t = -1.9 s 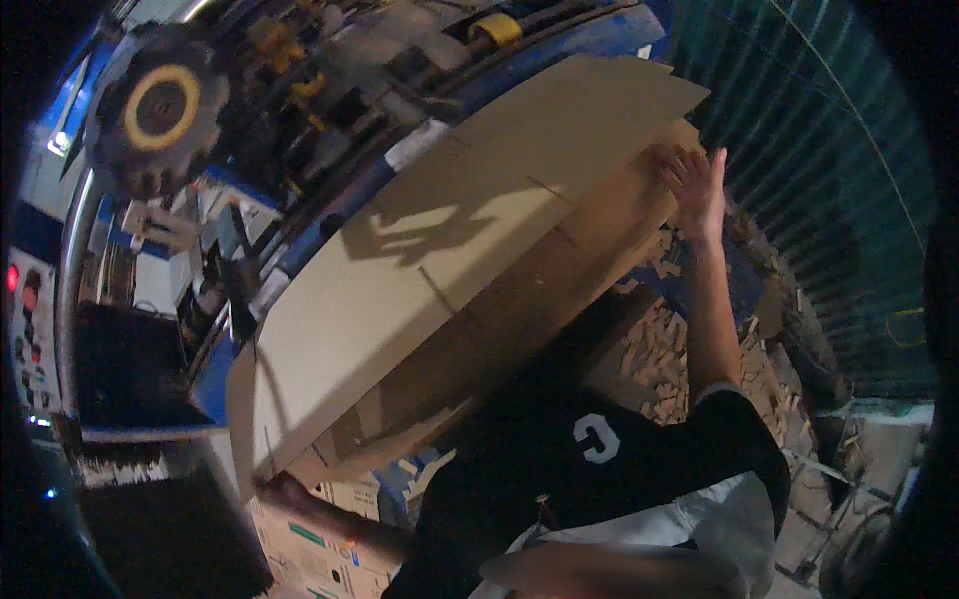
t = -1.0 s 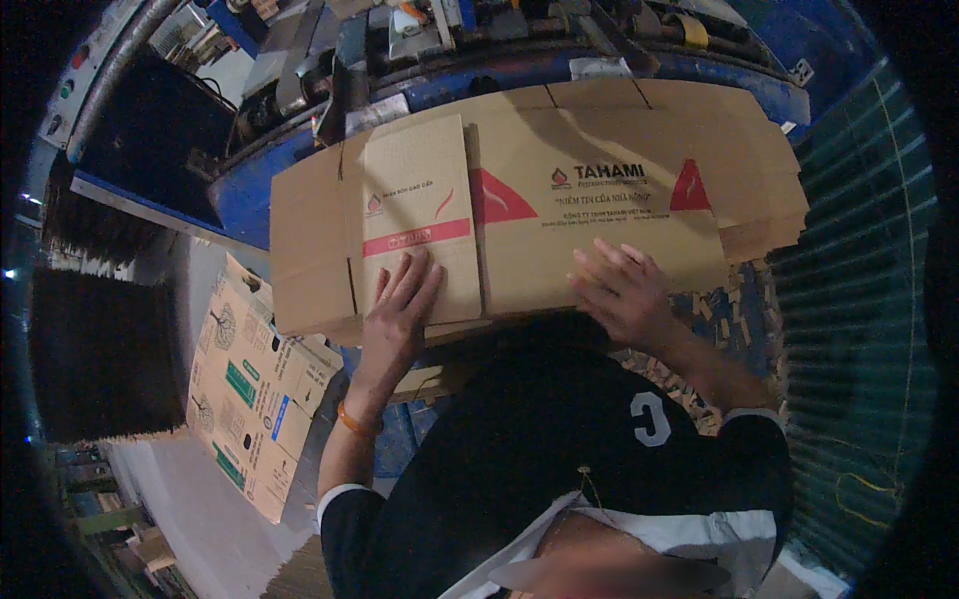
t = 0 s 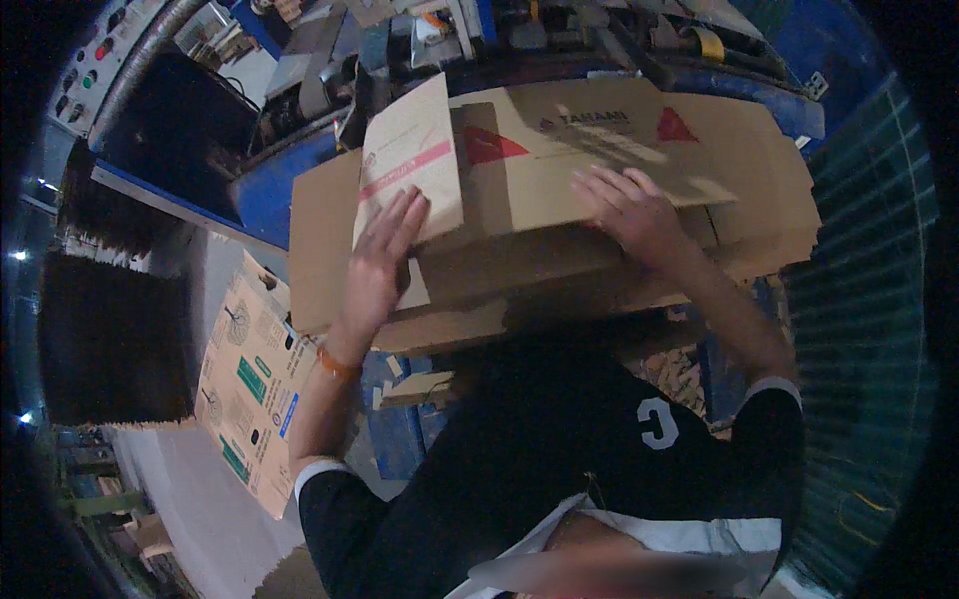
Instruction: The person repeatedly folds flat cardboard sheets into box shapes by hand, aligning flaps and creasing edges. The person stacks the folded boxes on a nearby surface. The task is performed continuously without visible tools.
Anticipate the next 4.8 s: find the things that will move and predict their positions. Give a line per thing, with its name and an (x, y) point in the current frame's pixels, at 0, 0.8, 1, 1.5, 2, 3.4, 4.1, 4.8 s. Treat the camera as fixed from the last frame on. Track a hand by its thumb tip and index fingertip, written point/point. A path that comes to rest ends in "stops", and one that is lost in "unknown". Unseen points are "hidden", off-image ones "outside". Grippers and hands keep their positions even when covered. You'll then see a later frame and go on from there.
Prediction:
brown TAHAMI cardboard box blank: (532, 262) (532, 262) (586, 193) (570, 187) (551, 232) hidden hidden hidden
brown TAHAMI cardboard box blank: hidden hidden hidden hidden (333, 243) (580, 191) (547, 180) (564, 232)
left hand: (395, 256)/(418, 203) (300, 298)/(280, 303) (306, 291)/(280, 315) (287, 280)/(282, 274) (431, 318)/(461, 282) (313, 326)/(290, 335) (251, 315)/(254, 299) (433, 317)/(452, 278)
right hand: (588, 224)/(579, 193) (701, 143)/(733, 130) (741, 206)/(778, 212) (797, 194)/(819, 189) (647, 325)/(626, 307) (814, 240)/(797, 234) (794, 192)/(803, 208) (624, 326)/(604, 309)

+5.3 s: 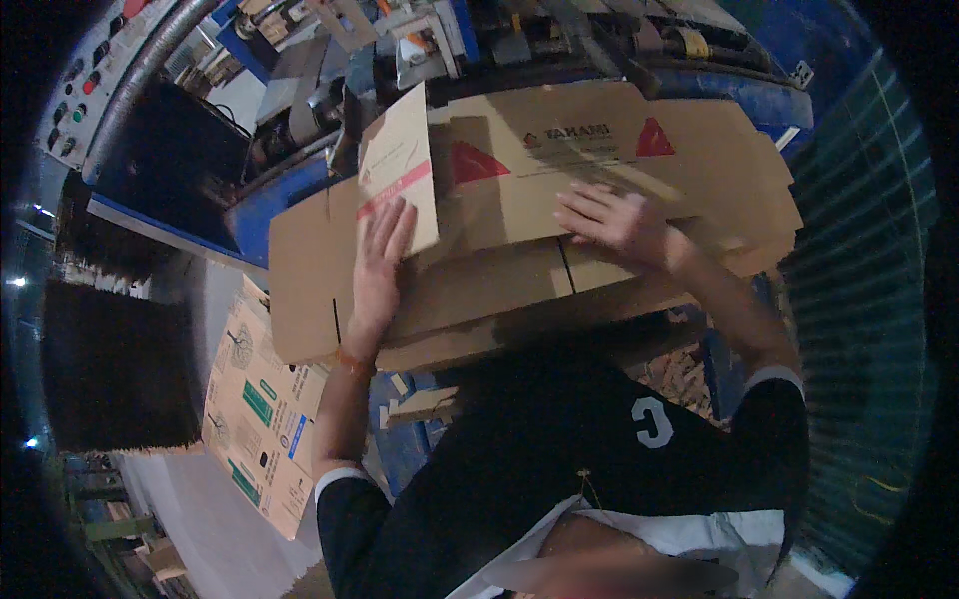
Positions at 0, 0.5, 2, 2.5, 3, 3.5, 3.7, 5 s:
brown TAHAMI cardboard box blank: (524, 168) (497, 111) hidden hidden hidden hidden hidden hidden
brown TAHAMI cardboard box blank: (524, 270) (524, 270) (535, 189) (548, 251) (537, 207) (525, 164) (524, 163) (534, 40)
left hand: (397, 253)/(407, 210) (382, 210)/(374, 162) (240, 306)/(226, 315) (387, 341)/(383, 309) (401, 305)/(417, 264) (421, 255)/(401, 217) (416, 235)/(371, 201) (354, 165)/(310, 144)
right hand: (577, 244)/(561, 222) (542, 175)/(537, 151) (770, 166)/(801, 164) (630, 325)/(612, 308) (608, 274)/(584, 261) (644, 131)/(641, 129) (665, 105)/(664, 113) (607, 124)/(625, 90)

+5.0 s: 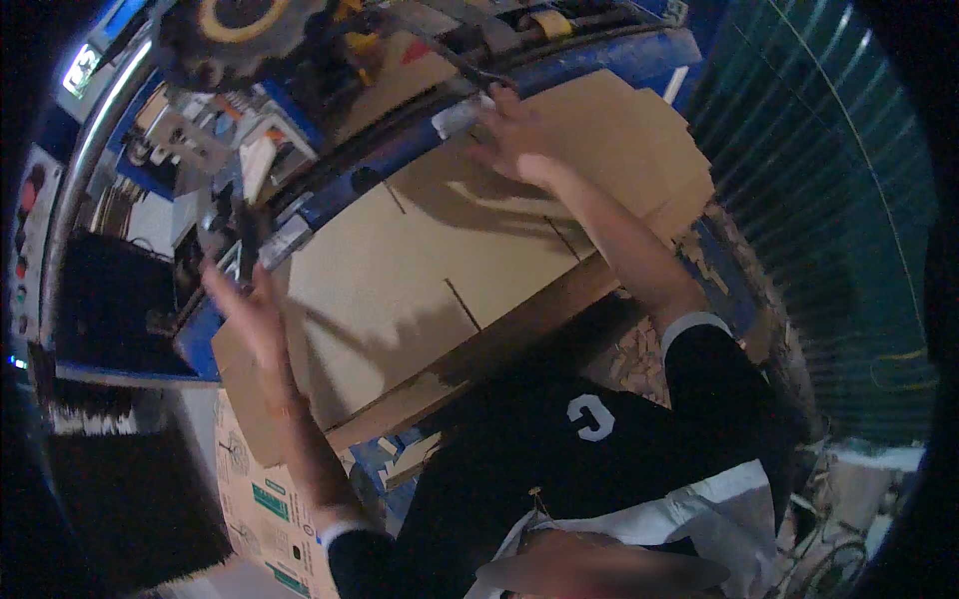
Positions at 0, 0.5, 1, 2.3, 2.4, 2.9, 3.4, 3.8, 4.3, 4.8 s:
brown TAHAMI cardboard box blank: (450, 247) (438, 255) (425, 250) (396, 232) (391, 206) (357, 125) hidden hidden hidden hidden
brown TAHAMI cardboard box blank: hidden hidden hidden (421, 329) (421, 329) (421, 329) (408, 272) (406, 279) (397, 317) (428, 307)
left hand: (259, 273)/(214, 269) (269, 417)/(263, 460) (249, 420)/(242, 421) (322, 366)/(308, 325) (320, 334)/(307, 293) (265, 343)/(223, 365) (260, 413)/(252, 431) (248, 425)/(237, 445) (260, 433)/(252, 423) (378, 416)/(385, 383)
right hand: (479, 145)/(487, 103) (653, 169)/(689, 165) (671, 105)/(697, 84) (493, 261)/(467, 255) (476, 230)/(451, 224) (489, 158)/(492, 123) (664, 168)/(676, 159) (697, 152)/(706, 141) (661, 211)/(678, 175) (533, 351)/(505, 344)

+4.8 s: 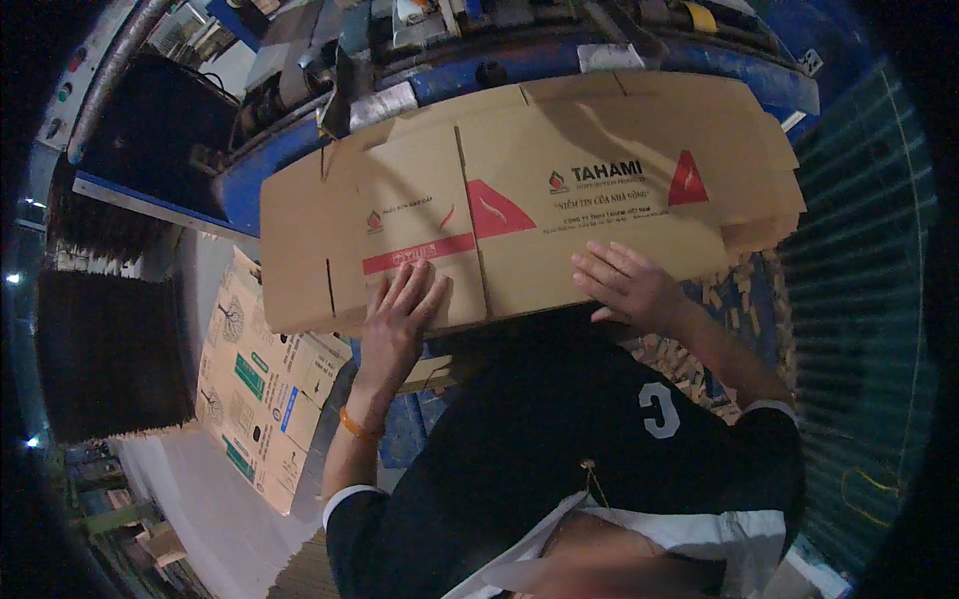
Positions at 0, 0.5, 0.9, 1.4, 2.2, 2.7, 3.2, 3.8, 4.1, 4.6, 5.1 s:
brown TAHAMI cardboard box blank: (532, 210) (511, 94) (514, 4) hidden hidden hidden hidden hidden hidden hidden hidden
brown TAHAMI cardboard box blank: (307, 247) (307, 247) (307, 247) (517, 177) (520, 181) (543, 211) (531, 191) (530, 181) (526, 178) (529, 155) (519, 87)
left hand: (420, 311)/(443, 277) (385, 170)/(390, 123) (305, 220)/(259, 218) (266, 309)/(270, 300) (262, 267)/(263, 256) (426, 303)/(446, 260) (421, 278)/(392, 223) (415, 256)/(367, 214) (424, 260)/(372, 214) (413, 257)/(381, 199) (371, 152)/(368, 109)
right hand: (603, 299)/(581, 280) (555, 145)/(531, 119) (605, 103)/(618, 83) (776, 187)/(783, 190) (801, 151)/(820, 143) (611, 298)/(591, 281) (683, 179)/(689, 173) (707, 151)/(705, 146) (690, 143)/(694, 146) (648, 237)/(646, 184) (613, 137)/(603, 103)

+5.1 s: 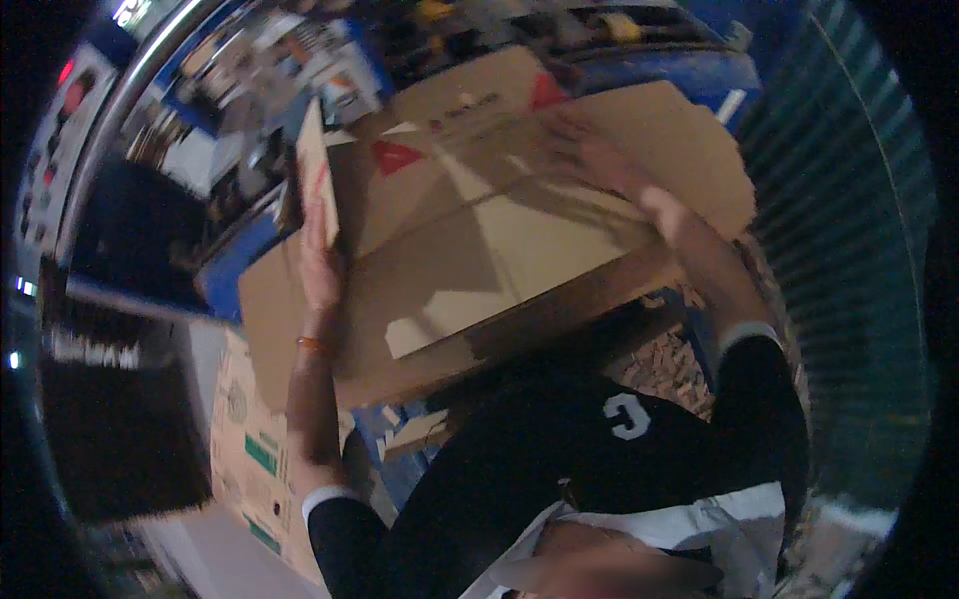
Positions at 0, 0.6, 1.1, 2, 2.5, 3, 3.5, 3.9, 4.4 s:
brown TAHAMI cardboard box blank: (487, 255) (476, 242) (479, 216) (486, 262) (442, 133) hidden hidden hidden hidden
brown TAHAMI cardboard box blank: hidden hidden hidden (290, 333) (290, 333) (517, 236) (492, 252) (510, 274) (452, 196)
left hand: (328, 238)/(318, 199) (243, 391)/(248, 421) (236, 378)/(232, 385) (396, 371)/(404, 329) (334, 209)/(313, 177) (287, 379)/(273, 389) (284, 408)/(271, 402) (388, 389)/(377, 361) (361, 289)/(357, 247)
right hand: (552, 174)/(536, 144) (714, 189)/(736, 184) (736, 175)/(756, 165) (556, 331)/(529, 317) (463, 167)/(443, 149) (772, 197)/(767, 203) (740, 215)/(752, 178) (565, 352)/(544, 338) (518, 239)/(491, 232)

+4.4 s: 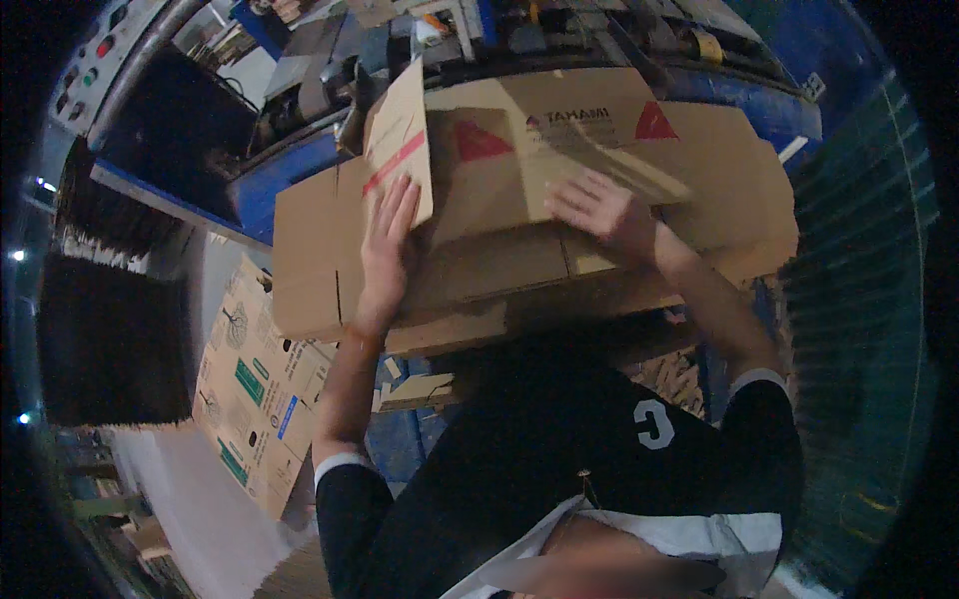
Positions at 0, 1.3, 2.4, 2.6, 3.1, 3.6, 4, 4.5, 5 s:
brown TAHAMI cardboard box blank: hidden (519, 387) (532, 187) (528, 193) (480, 188) (480, 188) (452, 202) (418, 220) (547, 223)
left hand: (410, 227)/(419, 183) (474, 407)/(469, 392) (298, 294)/(274, 323) (300, 297)/(279, 311) (155, 104)/(111, 109) (118, 50)/(95, 67) (120, 99)/(87, 112) (290, 322)/(260, 343) (293, 316)/(278, 314)
right hand: (577, 216)/(554, 202) (610, 370)/(604, 347) (714, 204)/(747, 197) (607, 156)/(629, 137) (578, 101)/(573, 91) (789, 272)/(816, 283) (771, 201)/(790, 208) (809, 175)/(816, 176) (782, 241)/(803, 219)

